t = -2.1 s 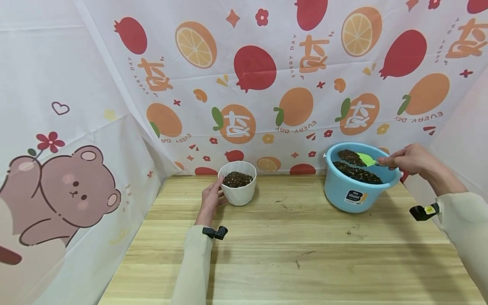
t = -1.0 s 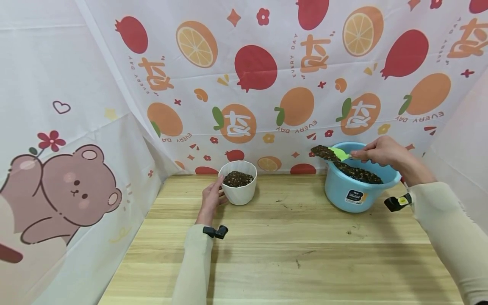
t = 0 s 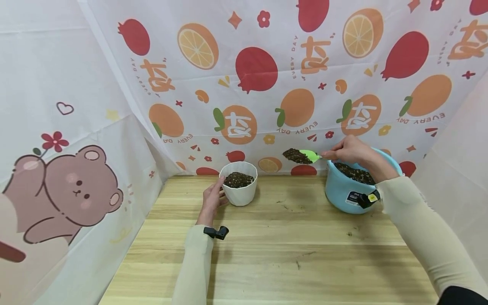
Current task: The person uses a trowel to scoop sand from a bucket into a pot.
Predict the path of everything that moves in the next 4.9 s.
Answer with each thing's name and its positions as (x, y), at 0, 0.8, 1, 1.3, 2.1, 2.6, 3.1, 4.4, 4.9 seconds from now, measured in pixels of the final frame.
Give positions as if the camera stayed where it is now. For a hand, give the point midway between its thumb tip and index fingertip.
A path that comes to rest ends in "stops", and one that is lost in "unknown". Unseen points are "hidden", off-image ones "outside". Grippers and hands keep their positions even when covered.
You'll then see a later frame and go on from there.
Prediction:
green garden trowel: (310, 156) (290, 159) (286, 159) (281, 160) (266, 167) (260, 168) (255, 169) (249, 171) (247, 171)
right hand: (311, 158) (291, 160) (287, 161) (280, 162) (265, 168) (260, 171) (257, 173) (251, 174) (248, 173)

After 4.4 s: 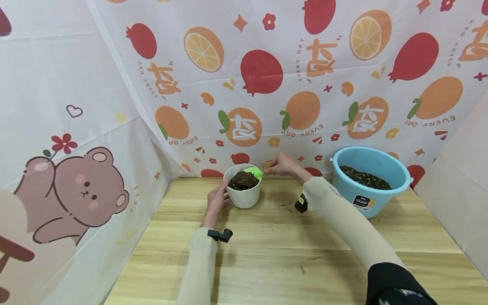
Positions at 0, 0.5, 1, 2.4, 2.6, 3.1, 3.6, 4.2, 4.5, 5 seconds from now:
green garden trowel: (254, 173) (252, 173) (250, 174) (251, 171) (251, 171) (255, 169) (271, 162) (294, 157) (304, 158) (321, 159)
right hand: (256, 176) (252, 175) (247, 168) (248, 166) (249, 168) (253, 166) (272, 161) (297, 157) (308, 157) (326, 158)

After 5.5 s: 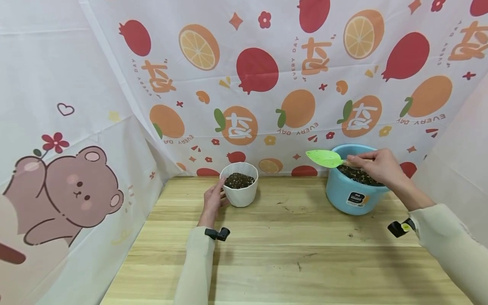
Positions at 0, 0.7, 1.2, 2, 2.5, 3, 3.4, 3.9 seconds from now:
green garden trowel: (329, 158) (355, 157) (368, 162) (371, 168) (371, 169) (370, 176) (366, 176) (363, 175)
right hand: (337, 159) (364, 159) (376, 165) (379, 169) (379, 169) (375, 173) (373, 175) (370, 176)

